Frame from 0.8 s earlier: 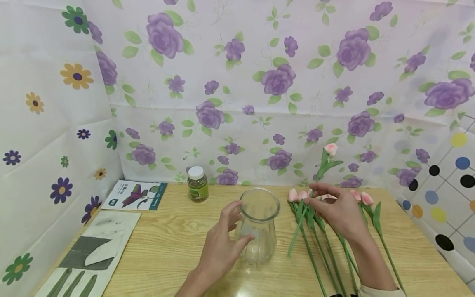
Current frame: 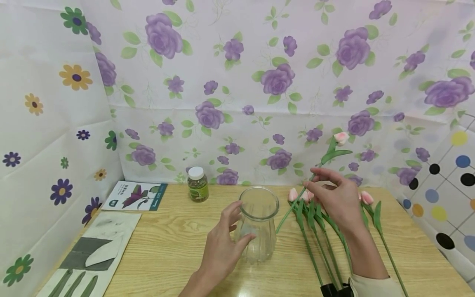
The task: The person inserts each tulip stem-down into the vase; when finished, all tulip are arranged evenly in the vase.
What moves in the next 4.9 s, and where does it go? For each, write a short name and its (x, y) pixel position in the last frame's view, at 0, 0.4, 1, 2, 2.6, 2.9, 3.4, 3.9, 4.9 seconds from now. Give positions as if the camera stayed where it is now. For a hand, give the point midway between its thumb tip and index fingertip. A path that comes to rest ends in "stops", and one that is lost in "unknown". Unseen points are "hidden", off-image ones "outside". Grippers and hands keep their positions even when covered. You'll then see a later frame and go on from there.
pale pink-white tulip: (312, 177) (312, 174) (309, 169) (284, 163) (266, 170) (259, 176) (255, 180) (253, 184) (245, 194)
right hand: (302, 176) (302, 171) (301, 166) (273, 169) (257, 179) (252, 184) (249, 188) (247, 192) (245, 198)

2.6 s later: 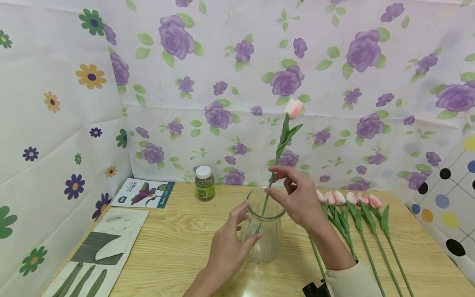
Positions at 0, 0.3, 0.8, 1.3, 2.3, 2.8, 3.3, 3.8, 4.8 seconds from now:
pale pink-white tulip: (274, 171) (267, 176) (263, 180) (261, 184) (253, 193) stops
right hand: (264, 179) (259, 184) (256, 188) (255, 191) (253, 198) (255, 195) (279, 177) (296, 185) (306, 209)

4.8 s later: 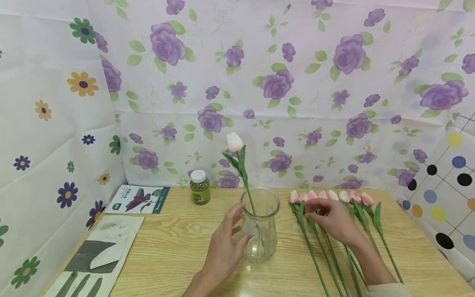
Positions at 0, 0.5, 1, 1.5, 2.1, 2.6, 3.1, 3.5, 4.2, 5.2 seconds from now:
pink tulip: (306, 236) (306, 236) (306, 236) (305, 238) (298, 237) (295, 235) (295, 225) (293, 215) (293, 205) (293, 188)
right hand: (300, 209) (299, 222) (297, 236) (297, 240) (294, 240) (288, 234) (288, 222) (287, 211) (291, 193) (295, 176)

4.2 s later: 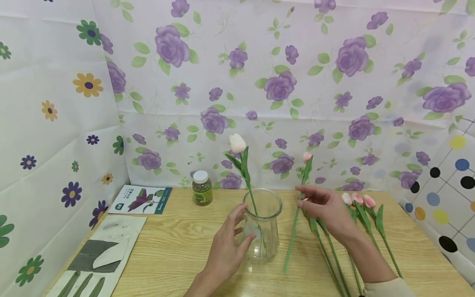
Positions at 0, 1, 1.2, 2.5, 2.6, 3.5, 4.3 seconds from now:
pink tulip: (299, 204) (301, 187) (303, 185) (308, 171) (307, 170) (286, 175) (271, 185)
right hand: (293, 194) (298, 177) (299, 176) (298, 168) (297, 168) (277, 176) (264, 186)

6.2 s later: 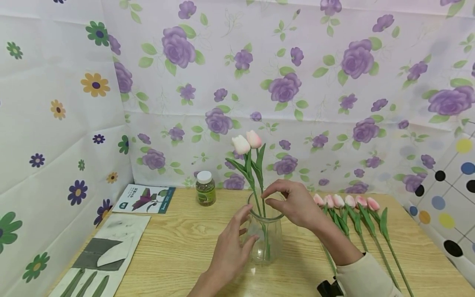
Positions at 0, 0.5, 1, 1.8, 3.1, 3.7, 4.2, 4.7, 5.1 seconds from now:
pink tulip: (327, 252) (327, 252) (327, 252) (327, 252) (327, 252) (322, 239) (321, 238) (319, 232) (320, 228)
right hand: (261, 198) (273, 191) (295, 193) (307, 208) (316, 238) (314, 243) (313, 242) (311, 234) (309, 230)

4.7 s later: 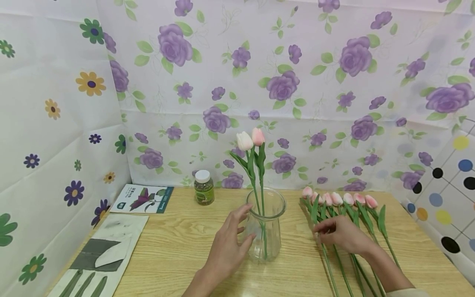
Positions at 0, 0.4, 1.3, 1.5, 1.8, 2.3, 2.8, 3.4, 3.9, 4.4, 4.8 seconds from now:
pink tulip: (318, 233) (318, 228) (317, 217) (317, 214) (317, 210) (315, 205) (315, 202) (314, 196) (311, 190) (309, 186) (310, 185)
right hand: (310, 232) (308, 229) (308, 211) (309, 208) (309, 205) (310, 198) (309, 194) (308, 187) (306, 180) (304, 177) (305, 176)

